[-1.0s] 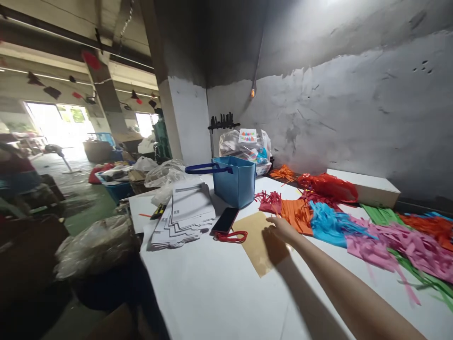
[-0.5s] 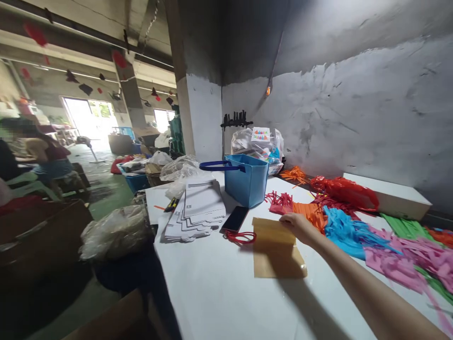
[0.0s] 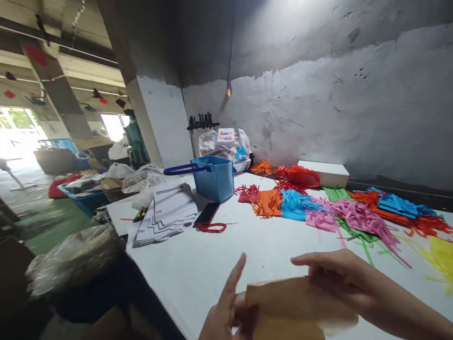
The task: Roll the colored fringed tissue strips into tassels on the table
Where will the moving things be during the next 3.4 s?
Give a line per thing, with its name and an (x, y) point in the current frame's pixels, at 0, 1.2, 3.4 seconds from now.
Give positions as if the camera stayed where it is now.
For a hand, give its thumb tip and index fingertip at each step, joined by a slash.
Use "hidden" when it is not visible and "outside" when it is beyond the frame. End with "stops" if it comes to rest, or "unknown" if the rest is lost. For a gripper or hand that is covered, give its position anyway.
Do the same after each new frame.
brown sheet of clear round stickers: (297, 307) outside (292, 258)
left hand: (253, 307)/(246, 259) (311, 334)/outside outside
right hand: (311, 271)/(294, 261) (325, 338)/(317, 332) outside

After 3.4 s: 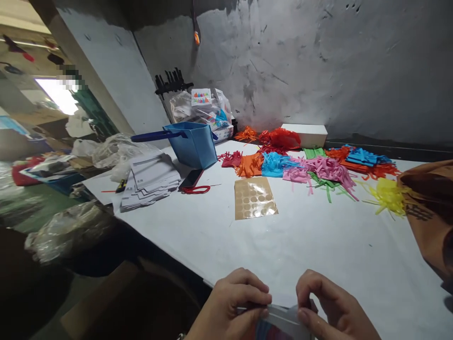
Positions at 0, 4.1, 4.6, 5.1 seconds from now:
flat white box with colorful print: (280, 324) (250, 133) stops
yellow fringed tissue sheet: (389, 195) (389, 195) (376, 188) (365, 178)
right hand: (296, 309)/(302, 311) (354, 175)/(358, 174) (370, 181)/(379, 179) (371, 182)/(365, 191)

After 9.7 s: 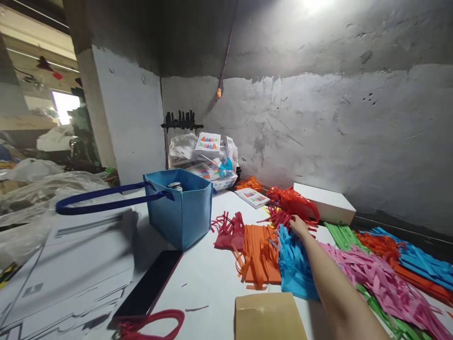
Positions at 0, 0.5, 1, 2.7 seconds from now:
dark red fringed tissue bunch: (282, 217) (292, 208) (334, 305) (353, 309)
right hand: (287, 221)/(291, 218) (298, 197)/(300, 196) (354, 255)/(339, 248) (367, 304)/(376, 313)

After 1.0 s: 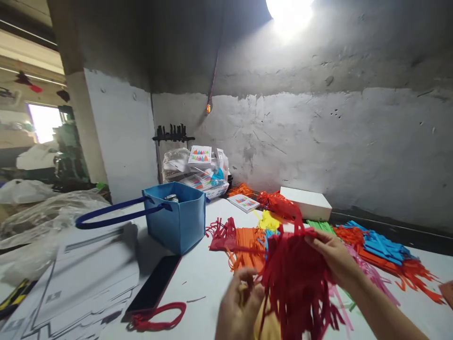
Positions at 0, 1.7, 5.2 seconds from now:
dark red fringed tissue bunch: (297, 279) (312, 281) (222, 237)
yellow fringed tissue bunch: (268, 222) (268, 222) (308, 214)
right hand: (302, 239)/(298, 237) (315, 272)/(323, 280) (321, 187)/(322, 186)

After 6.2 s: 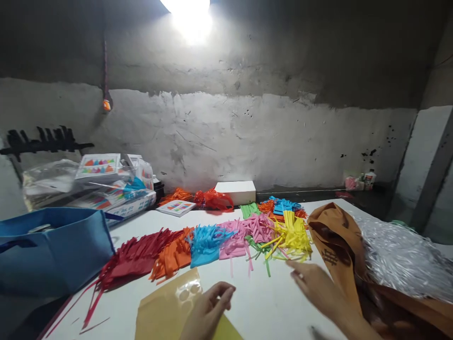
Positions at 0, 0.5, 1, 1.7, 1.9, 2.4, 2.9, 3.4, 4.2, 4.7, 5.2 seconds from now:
yellow fringed tissue sheet: (226, 331) (298, 319) hidden hidden hidden hidden hidden hidden hidden (289, 294) outside
pink fringed tissue bunch: (259, 229) (259, 229) (263, 223) (239, 206) (240, 210) (242, 240) stops
loose green fringed tissue bunch: (263, 248) (263, 248) (263, 248) (263, 238) (263, 235) (269, 236) (269, 237) (282, 212) (284, 225) (275, 232) (275, 232)
flat green fringed tissue stack: (250, 211) (250, 211) (250, 211) (250, 211) (250, 211) (250, 211) (252, 211) (258, 205) (268, 231) (275, 248) (275, 248)
left hand: (234, 287)/(234, 297) (265, 260)/(263, 259) (261, 233)/(260, 229) (236, 191)/(234, 188) (237, 198)/(235, 195) (241, 246)/(236, 247) (259, 220)/(257, 216) (257, 193)/(255, 191) (277, 249)/(277, 250) unknown
right hand: (290, 275)/(284, 265) (303, 322)/(308, 332) unknown

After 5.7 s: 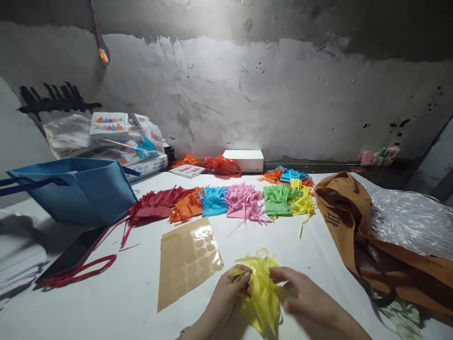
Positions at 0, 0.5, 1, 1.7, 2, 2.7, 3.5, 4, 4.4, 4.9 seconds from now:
yellow fringed tissue sheet: (262, 291) (267, 283) (260, 307) (260, 302) (265, 302) (283, 310) (287, 334) outside outside (269, 338)
left hand: (252, 271)/(250, 274) (223, 249)/(226, 245) (257, 290)/(255, 300) (255, 286)/(252, 295) (257, 298)/(260, 307) (270, 271)/(267, 281) outside/(247, 334) outside outside (257, 333)/(261, 333)
right hand: (281, 313)/(269, 271) (282, 282)/(274, 292) (277, 280)/(284, 295) (277, 287)/(271, 301) (276, 295)/(271, 259) (308, 276)/(292, 263) (331, 335)/(306, 313) outside unknown

